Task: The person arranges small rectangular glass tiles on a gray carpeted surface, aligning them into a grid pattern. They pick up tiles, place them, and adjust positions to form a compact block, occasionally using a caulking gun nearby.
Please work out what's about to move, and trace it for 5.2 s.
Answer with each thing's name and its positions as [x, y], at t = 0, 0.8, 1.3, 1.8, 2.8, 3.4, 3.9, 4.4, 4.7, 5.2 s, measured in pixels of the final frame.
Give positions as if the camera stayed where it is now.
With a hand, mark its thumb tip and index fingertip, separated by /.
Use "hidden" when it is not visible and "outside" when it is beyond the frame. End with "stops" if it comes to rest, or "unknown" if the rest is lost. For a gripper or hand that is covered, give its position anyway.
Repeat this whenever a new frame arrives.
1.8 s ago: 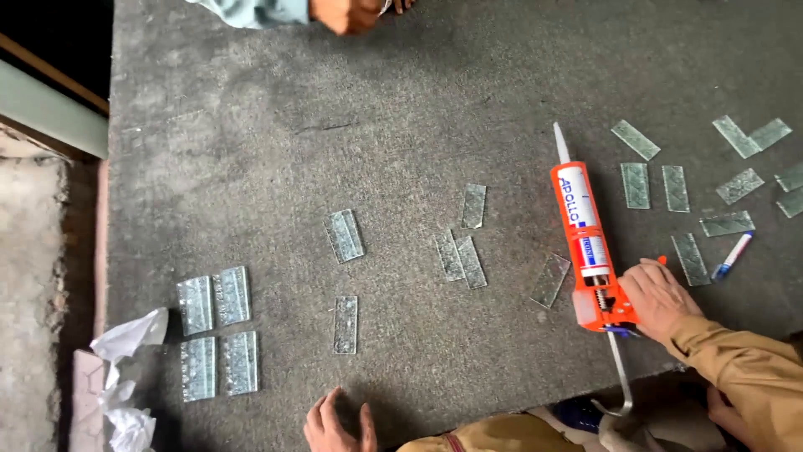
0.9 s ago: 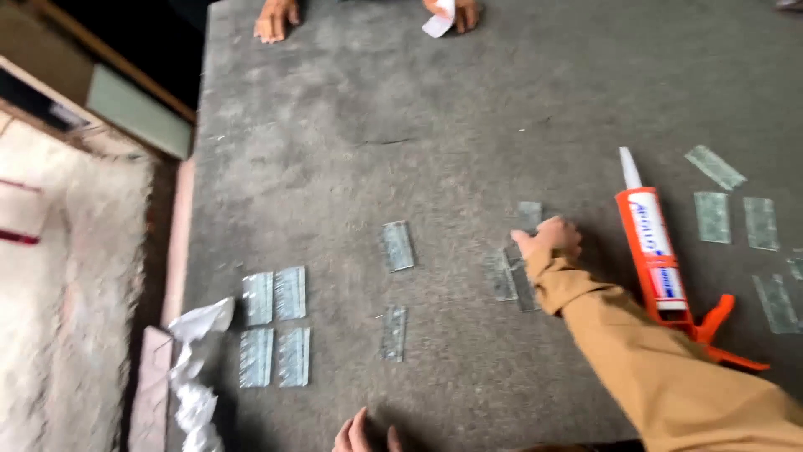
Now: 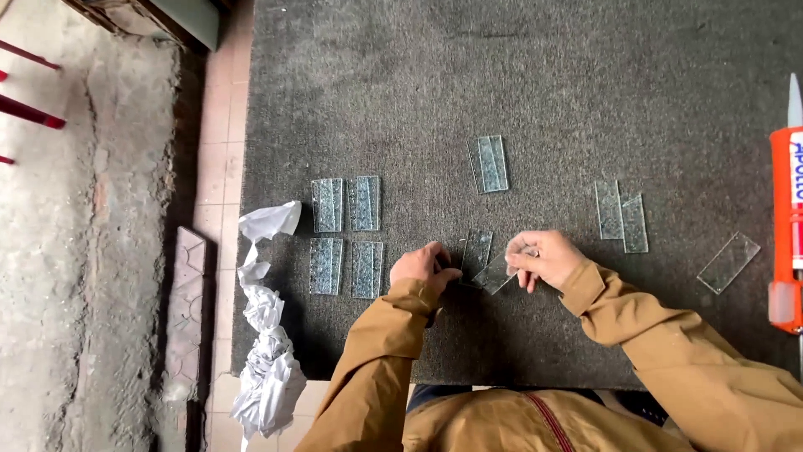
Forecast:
clear rectangular glass tile: [498, 271] [508, 259] [504, 245] [505, 234] [513, 252] [503, 269] [496, 279] [493, 283] [493, 294] [497, 283]
left hand: [456, 275]/[445, 266] [461, 280]/[467, 246] [461, 281]/[467, 246] [459, 281]/[466, 246] [460, 280]/[466, 243] [449, 276]/[445, 253] [457, 281]/[463, 246] stops
right hand: [510, 259]/[505, 255] [504, 247]/[503, 236] [507, 228]/[509, 219] [510, 219]/[515, 212] [546, 252]/[533, 247] [520, 296]/[519, 277] [520, 292]/[493, 285] [514, 304]/[489, 292] [513, 318]/[486, 306] [510, 303]/[494, 288]

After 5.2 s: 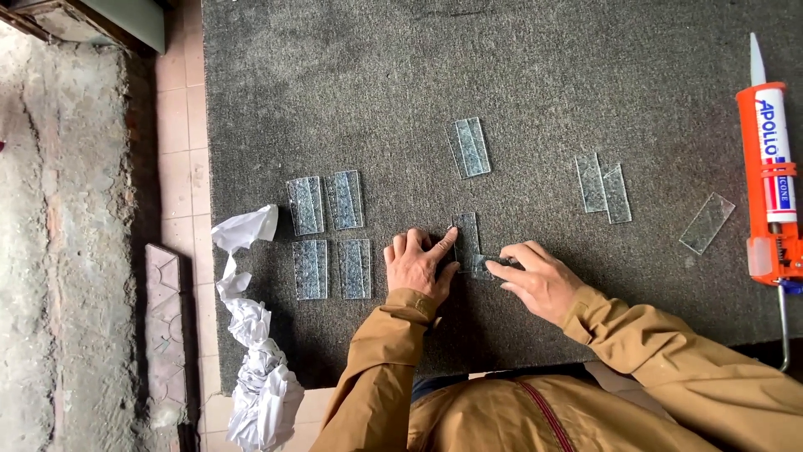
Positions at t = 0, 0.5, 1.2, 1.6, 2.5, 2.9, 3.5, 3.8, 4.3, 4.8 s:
clear rectangular glass tile: [491, 264] [484, 261] [487, 265] [500, 267] [499, 268] [501, 268] [502, 227] [491, 225] [494, 218] [499, 225]
right hand: [507, 282]/[489, 268] [498, 274]/[486, 260] [500, 280]/[494, 269] [517, 277]/[503, 266] [517, 279]/[504, 268] [521, 279]/[506, 268] [521, 240]/[506, 229] [504, 234]/[492, 227] [511, 232]/[498, 220] [523, 231]/[503, 222]

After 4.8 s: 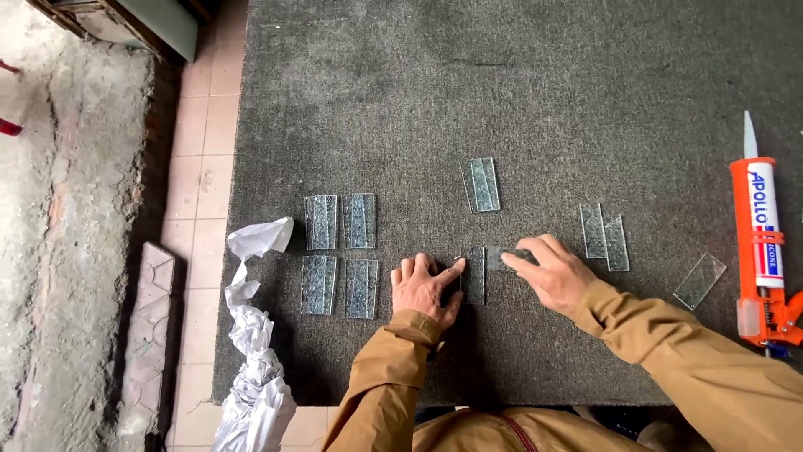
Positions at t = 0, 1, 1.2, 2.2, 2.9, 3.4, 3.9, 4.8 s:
clear rectangular glass tile: [502, 259] [493, 249] [491, 249] [488, 255] [491, 284] [485, 293] [489, 258] [481, 256]
right hand: [525, 267]/[506, 256] [503, 268]/[498, 234] [502, 265]/[497, 234] [496, 273]/[491, 248] [502, 301]/[493, 277] [495, 314]/[487, 290] [509, 274]/[500, 249] [495, 272]/[496, 246]

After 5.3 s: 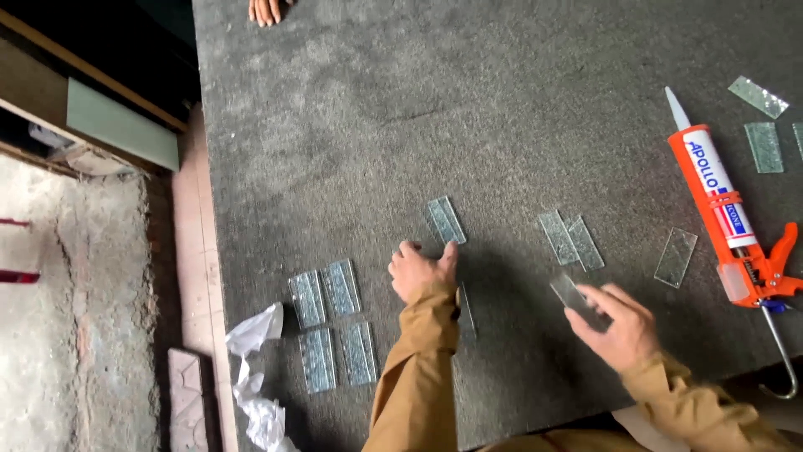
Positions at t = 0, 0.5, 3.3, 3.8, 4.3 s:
clear rectangular glass tile: [573, 298] [616, 324] [592, 237] stops
double-layer glass tile: [444, 221] [448, 215] [395, 259] stops
clear rectangular glass tile: hidden hidden outside [626, 286] [512, 329]
left hand: [453, 247]/[421, 254] [480, 230]/[431, 206] unknown
right hand: [569, 312]/[577, 289] [613, 340]/[618, 315] outside [644, 280]/[638, 299] [527, 322]/[531, 326]

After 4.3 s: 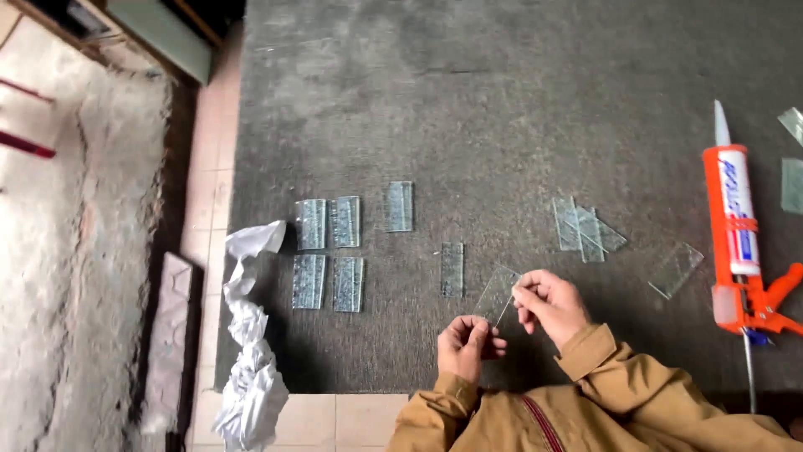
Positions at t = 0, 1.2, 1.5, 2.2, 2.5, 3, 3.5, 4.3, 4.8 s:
clear rectangular glass tile: [497, 295] [470, 275] [467, 275] stops
left hand: [484, 319]/[488, 325] [465, 305]/[465, 302] [462, 303]/[463, 303] [462, 301]/[464, 301] [463, 300]/[464, 302] [462, 300]/[464, 301] [460, 299]/[462, 301] [450, 296]/[459, 301] [450, 298]/[456, 305]
right hand: [514, 291]/[516, 296] [482, 256]/[475, 250] [476, 254]/[472, 249] [473, 251]/[468, 248] stops

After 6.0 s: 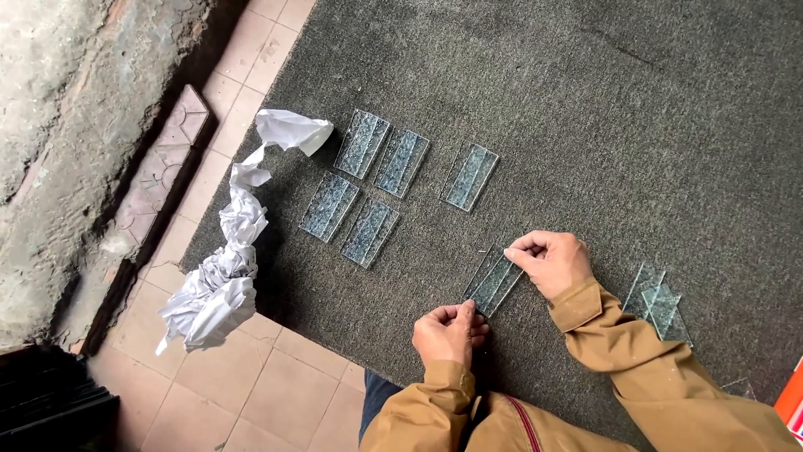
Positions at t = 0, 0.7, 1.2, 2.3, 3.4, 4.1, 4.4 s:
clear rectangular glass tile: [489, 277] [489, 277] [489, 277] [489, 277] [415, 243] [411, 234] [410, 233]
clear rectangular glass tile: [496, 282] [495, 282] [493, 281] [496, 280] [419, 246] [414, 234] [413, 234]
left hand: [470, 299]/[472, 311] [472, 301]/[474, 310] [471, 301]/[473, 309] [435, 319]/[436, 313] [350, 294]/[354, 285] [345, 262]/[357, 259] [342, 259]/[358, 255]
right hand: [506, 252]/[510, 256] [506, 253]/[510, 254] [505, 252]/[510, 254] [548, 282]/[541, 278] [454, 226]/[430, 257] [446, 212]/[427, 238] [442, 213]/[426, 237]

